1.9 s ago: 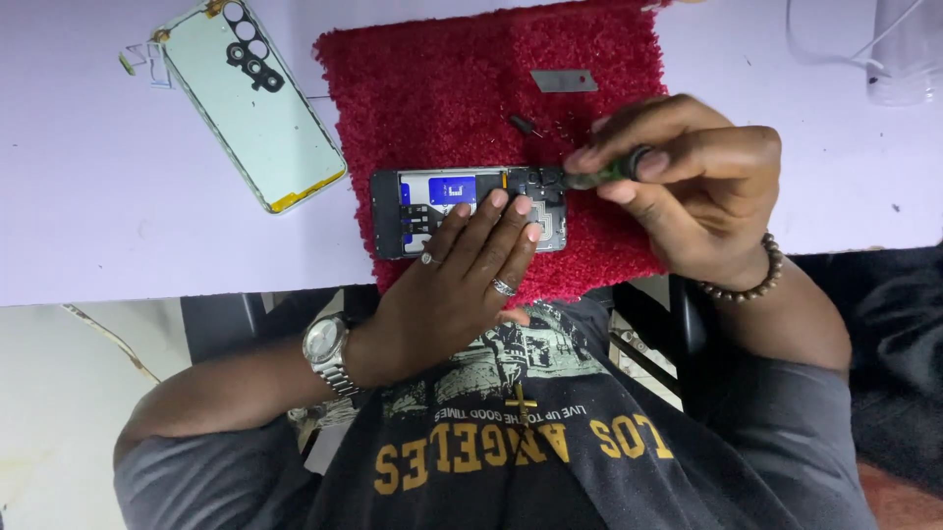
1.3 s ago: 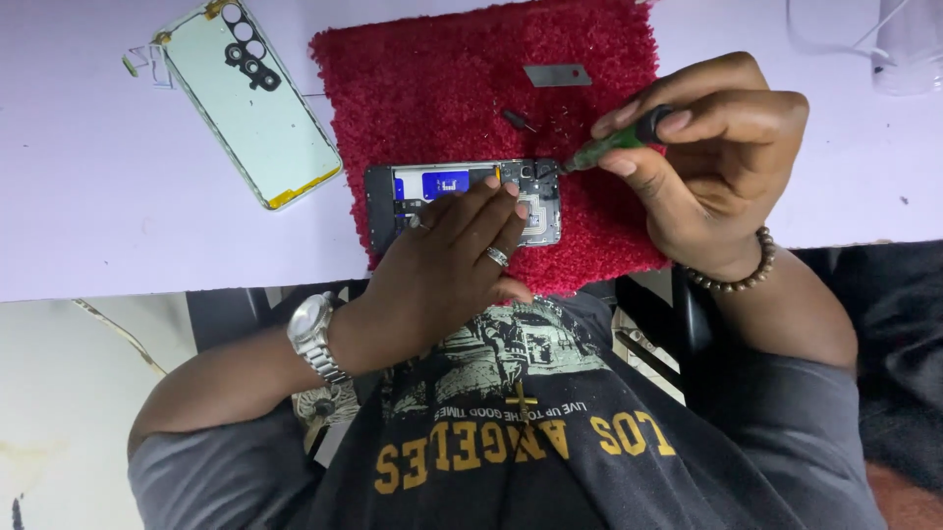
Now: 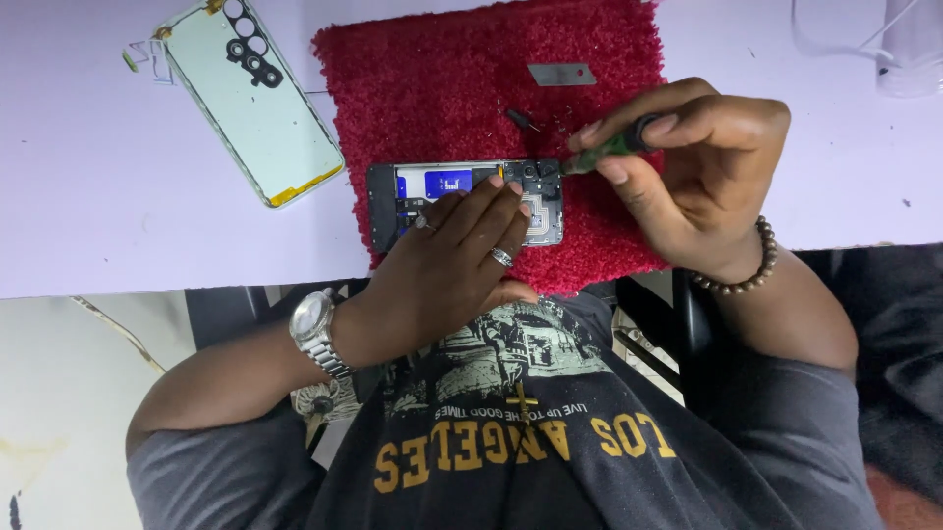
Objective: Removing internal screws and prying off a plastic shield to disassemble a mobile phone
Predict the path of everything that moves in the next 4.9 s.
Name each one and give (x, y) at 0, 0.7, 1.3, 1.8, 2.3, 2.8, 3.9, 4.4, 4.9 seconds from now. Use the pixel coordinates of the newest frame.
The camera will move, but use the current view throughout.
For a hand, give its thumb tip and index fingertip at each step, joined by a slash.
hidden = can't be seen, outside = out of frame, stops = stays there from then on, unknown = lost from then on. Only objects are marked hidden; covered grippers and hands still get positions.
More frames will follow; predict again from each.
green and black screwdriver: (601, 152) (570, 170) (586, 131) (599, 99) (649, 60) (575, 117) (533, 144) (540, 149) (567, 101)
left hand: (539, 303)/(525, 213) (541, 298)/(526, 208) (543, 299)/(525, 212) (543, 296)/(526, 210) (531, 329)/(525, 207) (531, 321)/(526, 209) (530, 317)/(527, 211) (534, 306)/(532, 209) (539, 306)/(528, 208)
right hand: (609, 161)/(662, 135) (568, 192)/(558, 175) (542, 182)/(559, 170) (581, 117)/(595, 97) (608, 85)/(665, 34) (589, 91)/(623, 64) (530, 145)/(520, 98) (567, 133)/(536, 120) (524, 122)/(550, 92)

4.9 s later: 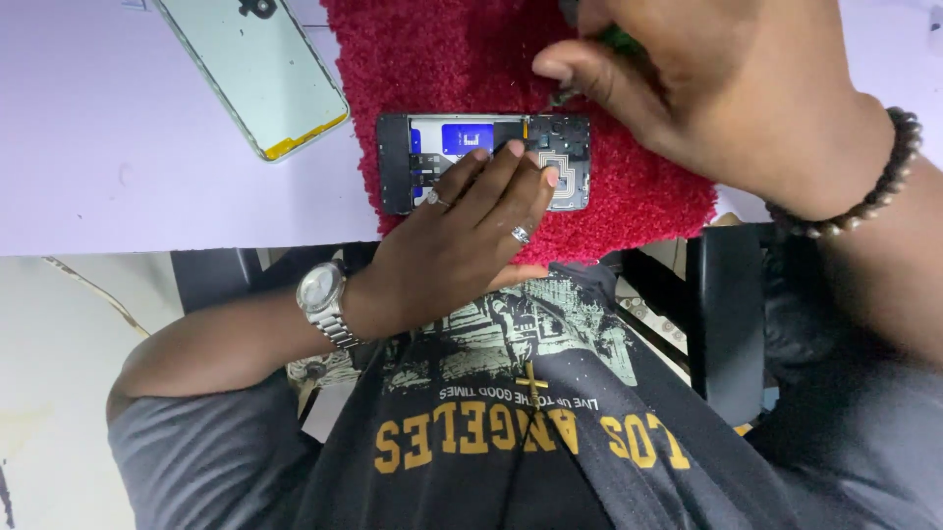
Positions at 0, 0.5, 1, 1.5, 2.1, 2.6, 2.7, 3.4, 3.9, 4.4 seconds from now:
green and black screwdriver: (607, 47) (587, 64) (589, 69) (562, 104) (585, 85) (624, 69) (637, 66) (670, 51) (679, 46) (685, 43)
left hand: (550, 279)/(547, 172) (549, 283)/(526, 205) (552, 274)/(527, 214) (554, 277)/(527, 215) (503, 229)/(498, 176) (488, 90)/(499, 115) (505, 102)/(506, 123) (504, 103)/(490, 136) (504, 116)/(500, 144) (520, 40)/(486, 83)
right hand: (556, 70)/(588, 36) (570, 91)/(585, 23) (617, 86)/(570, 36) (571, 79)/(558, 52) (579, 90)/(563, 52) (567, 69)/(602, 48) (579, 62)/(610, 43) unknown

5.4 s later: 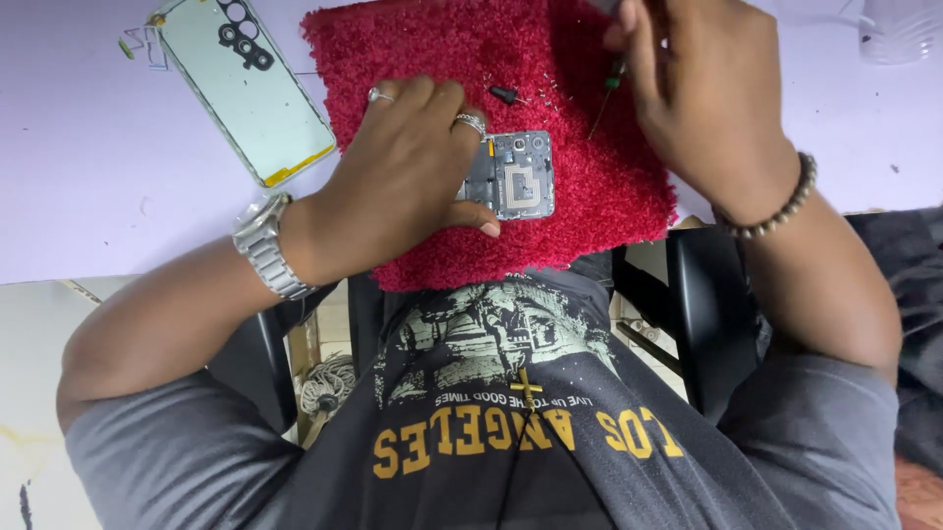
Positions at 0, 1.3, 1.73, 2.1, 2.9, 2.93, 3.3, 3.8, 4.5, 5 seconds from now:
opened smartphone: (464, 180) (497, 174) (494, 185) (495, 185) (494, 188) (494, 189) (490, 186) (500, 187) stops
flat metal blade: (604, 6) (575, 169) (573, 153) (573, 160) (567, 162) (567, 163) (564, 159) hidden hidden hidden
black plastic shield with antenna coil: (522, 175) (503, 120) (503, 130) (504, 132) (502, 136) (502, 137) (497, 132) (505, 149) (748, 56) (779, 47)
left hand: (493, 237)/(450, 154) (500, 168)/(483, 130) (500, 176)/(483, 130) (503, 177)/(483, 131) (499, 183)/(482, 135) (498, 183)/(482, 134) (497, 178)/(481, 133) (514, 195)/(481, 125) stops
right hand: (630, 12)/(629, 31) (587, 186)/(581, 182) (583, 156)/(578, 167) (582, 164)/(578, 173) (579, 162)/(568, 174) (579, 160)/(566, 172) (576, 161)/(565, 171) (561, 178)/(556, 183) (805, 84)/(793, 80) (834, 77)/(787, 87)

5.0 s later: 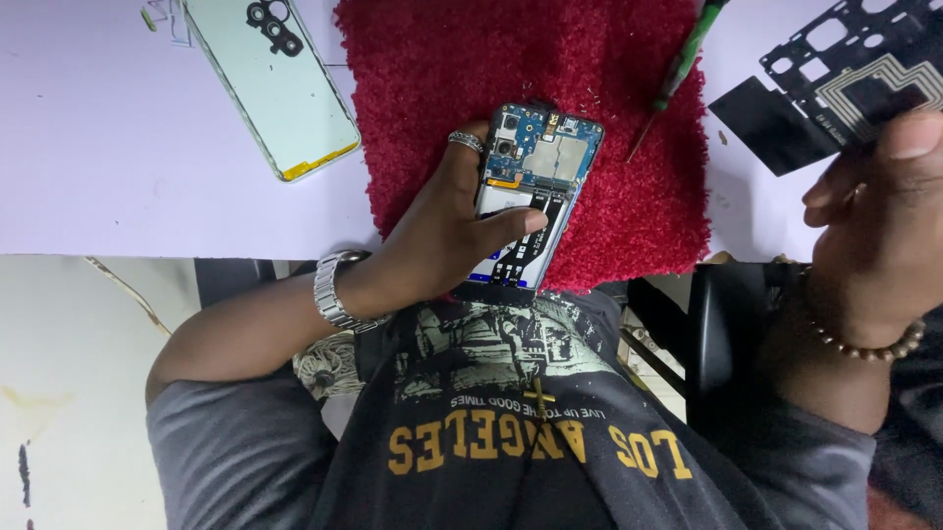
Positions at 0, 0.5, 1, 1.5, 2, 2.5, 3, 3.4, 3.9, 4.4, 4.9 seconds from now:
opened smartphone: (530, 205) (531, 203) (529, 202) (525, 199) (483, 153) (438, 156) (447, 140) (462, 148) (476, 155) (485, 158) (506, 162)
flat metal blade: hidden hidden hidden hidden (650, 126) (546, 217) (569, 215) (552, 229) (543, 232) (535, 235) (527, 238)
black plastic shield with antenna coil: (847, 81) (756, 92) (703, 86) (667, 61) (643, 76) stops
small black speaker cover: (501, 294) (500, 294) (497, 295) (493, 292) (518, 258) (493, 267) (475, 239) (476, 245) (475, 249) (466, 253) (489, 258)
left hand: (540, 216)/(515, 135) (540, 219)/(513, 141) (527, 207)/(511, 136) (522, 196)/(511, 133) (475, 153)/(458, 103) (445, 195)/(509, 117) (407, 146)/(493, 80) (425, 150)/(507, 97) (442, 165)/(530, 122) (457, 173)/(533, 123) (470, 172)/(496, 108)
right hand: (908, 122)/(847, 124) (801, 125)/(847, 136) (725, 122)/(766, 130) (676, 79)/(697, 81) (661, 139)/(662, 138) (552, 233)/(563, 228) (577, 235)/(577, 228) (567, 235)/(551, 215) (575, 215)/(543, 228) (544, 247)/(524, 246) (553, 233)/(549, 223)

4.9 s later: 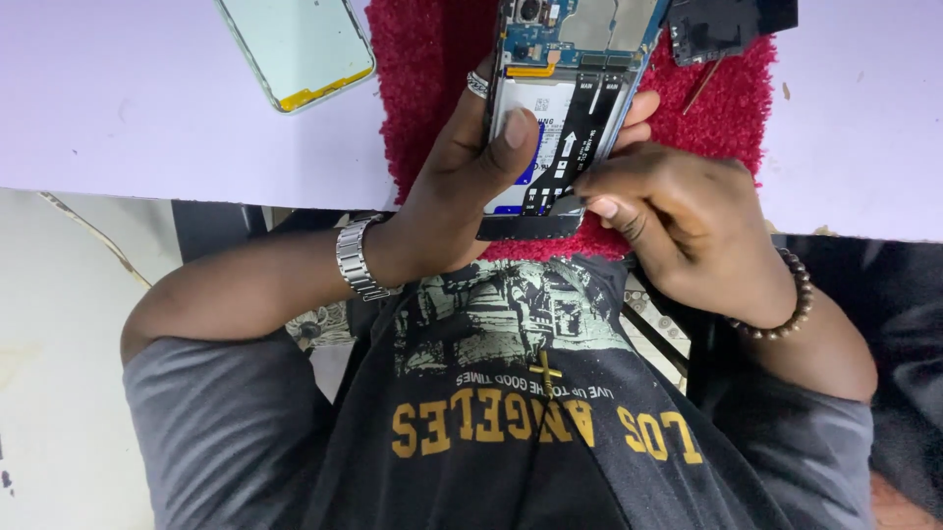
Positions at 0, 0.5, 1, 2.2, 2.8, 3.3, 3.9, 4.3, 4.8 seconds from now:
opened smartphone: (560, 115) (562, 114) (548, 106) (542, 104) (537, 101) (531, 98) (534, 92) (529, 91) (528, 83)
flat metal blade: (569, 205) (574, 205) (597, 192) hidden (651, 145) stops
small black speaker cover: (530, 227) (531, 228) (534, 219) (528, 218) (557, 221) (741, 50) (761, 35) (746, 52) (692, 73)
left hand: (522, 124)/(549, 48) (522, 118)/(549, 44) (514, 110)/(592, 43) (489, 103)/(577, 40) (481, 87)/(598, 53) (441, 74)/(603, 48) (461, 85)/(592, 41) (455, 84)/(586, 32) (449, 76)/(582, 19)
right hand: (603, 200)/(598, 189) (602, 202)/(615, 200) (628, 197)/(639, 180) (547, 237)/(588, 193) (574, 231)/(625, 198) (737, 83)/(798, 70) (761, 74)/(752, 93) (731, 92)/(753, 114) (732, 73)/(745, 91)

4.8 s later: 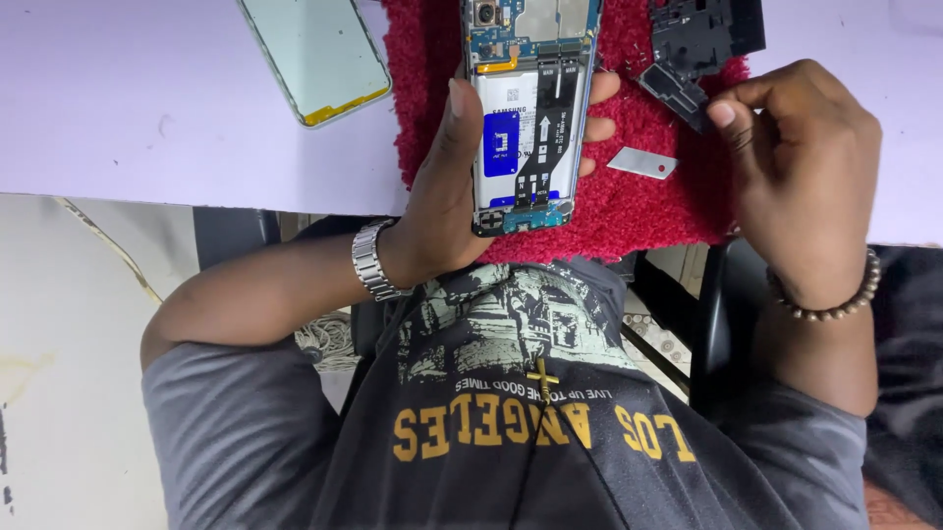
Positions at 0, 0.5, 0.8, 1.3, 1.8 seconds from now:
opened smartphone: (528, 103) (529, 102) (529, 103) (519, 94) (548, 116)
left hand: (458, 95)/(575, 49) (457, 96)/(574, 50) (456, 98)/(574, 52) (480, 122)/(560, 43) (436, 108)/(598, 96)
right hand: (714, 97)/(727, 113) (743, 82)/(747, 102) (726, 85)/(738, 96) (711, 92)/(727, 103) (712, 93)/(730, 109)

